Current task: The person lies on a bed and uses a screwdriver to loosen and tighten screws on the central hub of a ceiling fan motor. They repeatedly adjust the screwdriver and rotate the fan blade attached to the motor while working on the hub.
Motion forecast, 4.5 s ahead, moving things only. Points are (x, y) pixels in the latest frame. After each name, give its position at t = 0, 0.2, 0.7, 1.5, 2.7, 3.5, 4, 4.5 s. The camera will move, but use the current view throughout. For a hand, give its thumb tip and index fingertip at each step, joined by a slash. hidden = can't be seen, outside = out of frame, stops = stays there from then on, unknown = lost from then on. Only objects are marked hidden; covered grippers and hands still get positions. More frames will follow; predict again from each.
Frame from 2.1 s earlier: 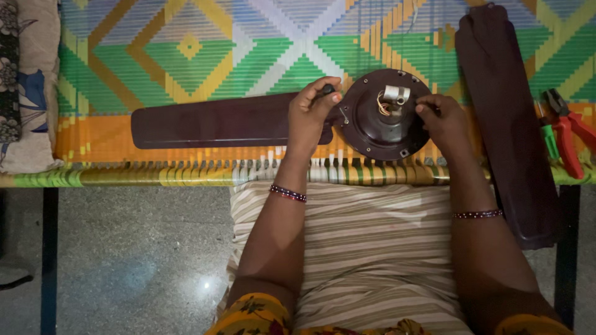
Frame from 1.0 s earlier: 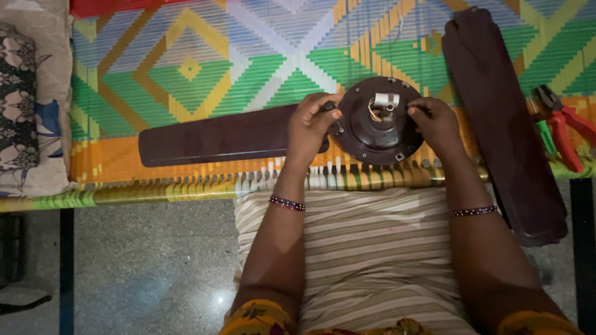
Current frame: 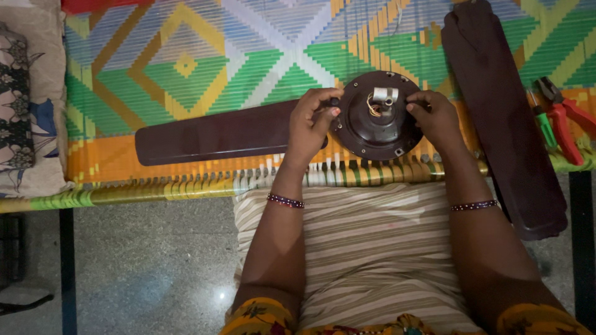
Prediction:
left hand: (338, 109)/(339, 93) (335, 109)/(341, 94) (345, 114)/(346, 96) (335, 109)/(344, 104) (330, 102)/(341, 97) stops

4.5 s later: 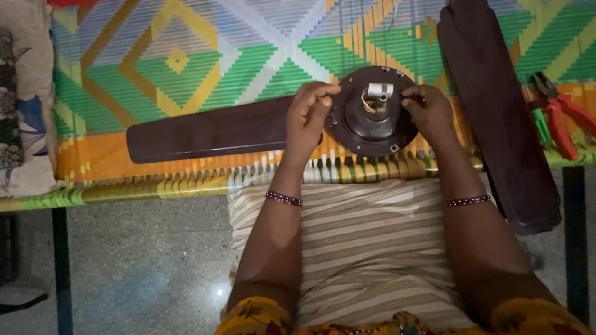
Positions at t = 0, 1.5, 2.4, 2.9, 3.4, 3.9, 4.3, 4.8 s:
left hand: (328, 99)/(335, 91) (325, 98)/(326, 85) (324, 98)/(328, 86) (328, 100)/(329, 91) (327, 99)/(328, 89) (331, 102)/(327, 90) (322, 95)/(324, 83) (328, 100)/(326, 90)
right hand: (404, 101)/(407, 94) (402, 103)/(407, 96) (403, 105)/(407, 98) (404, 106)/(407, 97) (401, 116)/(404, 95) stops

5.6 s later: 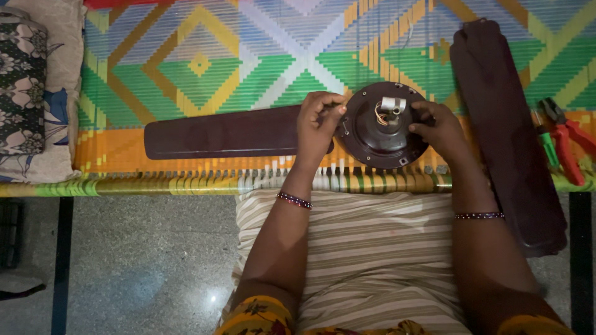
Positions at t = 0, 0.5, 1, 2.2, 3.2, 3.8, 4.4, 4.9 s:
left hand: (343, 106)/(342, 98) (341, 107)/(341, 97) (333, 104)/(340, 97) (333, 105)/(334, 91) (333, 98)/(334, 82) (353, 108)/(348, 94) (349, 107)/(354, 100) (342, 104)/(354, 115)

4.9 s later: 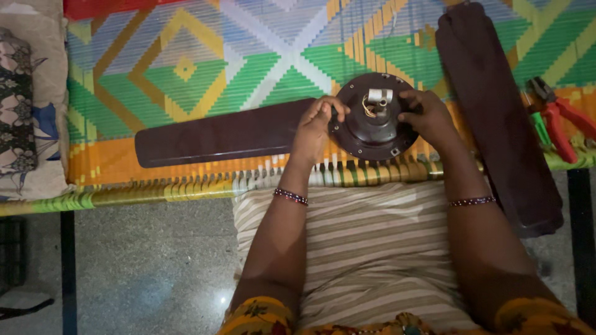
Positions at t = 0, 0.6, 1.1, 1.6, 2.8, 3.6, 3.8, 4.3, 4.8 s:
black-handled screwdriver: (332, 112) (328, 111) (336, 116) (322, 104) (331, 116) (322, 112) (320, 113) (316, 117) (319, 118)
left hand: (327, 103)/(340, 113) (321, 105)/(329, 103) (338, 109)/(334, 127) (328, 100)/(332, 94) (333, 110)/(328, 128) (311, 101)/(324, 99) (303, 103)/(319, 103) (296, 99)/(305, 106) (299, 101)/(309, 108)
right hand: (400, 119)/(404, 98) (399, 118)/(402, 97) (401, 109)/(405, 95) stops

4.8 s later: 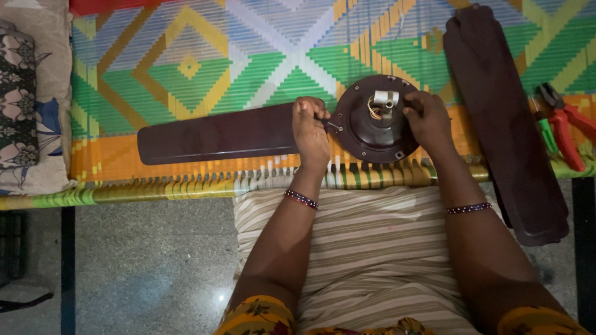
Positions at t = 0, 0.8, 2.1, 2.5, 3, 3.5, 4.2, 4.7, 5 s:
black-handled screwdriver: (323, 120) (326, 123) (329, 122) (330, 123) (336, 126) (339, 134) (331, 128) (326, 118) (339, 118)
left hand: (304, 102)/(313, 110) (311, 105)/(320, 116) (317, 105)/(328, 112) (313, 102)/(323, 124) (328, 107)/(329, 130) (329, 114)/(334, 137) (316, 108)/(326, 128) (324, 97)/(329, 109) (361, 112)/(354, 106)
right hand: (406, 110)/(410, 98) (408, 107)/(411, 98) (404, 105)/(417, 91) (413, 99)/(423, 92) (412, 98)/(421, 90) (464, 116)/(465, 108) (454, 123)/(465, 118) (451, 107)/(446, 113) (403, 113)/(401, 114)

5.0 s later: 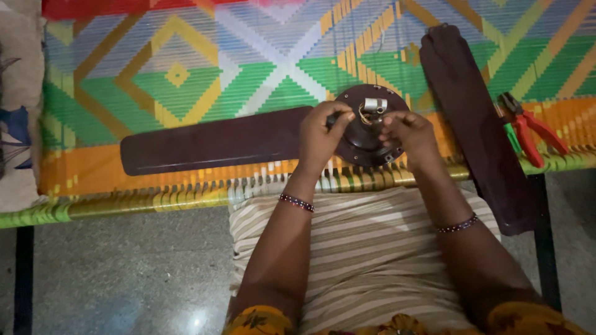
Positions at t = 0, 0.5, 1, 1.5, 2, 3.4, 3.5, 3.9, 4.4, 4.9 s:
black-handled screwdriver: (332, 122) (347, 135) (266, 149) (262, 146) (263, 148) (295, 129) stops
left hand: (352, 116)/(346, 111) (365, 134)/(366, 120) (298, 126)/(290, 104) (294, 129)/(292, 112) (295, 127)/(289, 107) (328, 114)/(327, 106) (325, 116)/(324, 109) (323, 122)/(327, 115) (323, 121)/(329, 116) (325, 123)/(330, 109)
right hand: (388, 118)/(385, 119) (373, 127)/(370, 131) (400, 121)/(402, 119) (400, 121)/(401, 121) (399, 121)/(400, 122) (413, 100)/(412, 96) (413, 102)/(412, 99) (405, 106)/(403, 101) (402, 107)/(401, 103) (398, 113)/(398, 106)

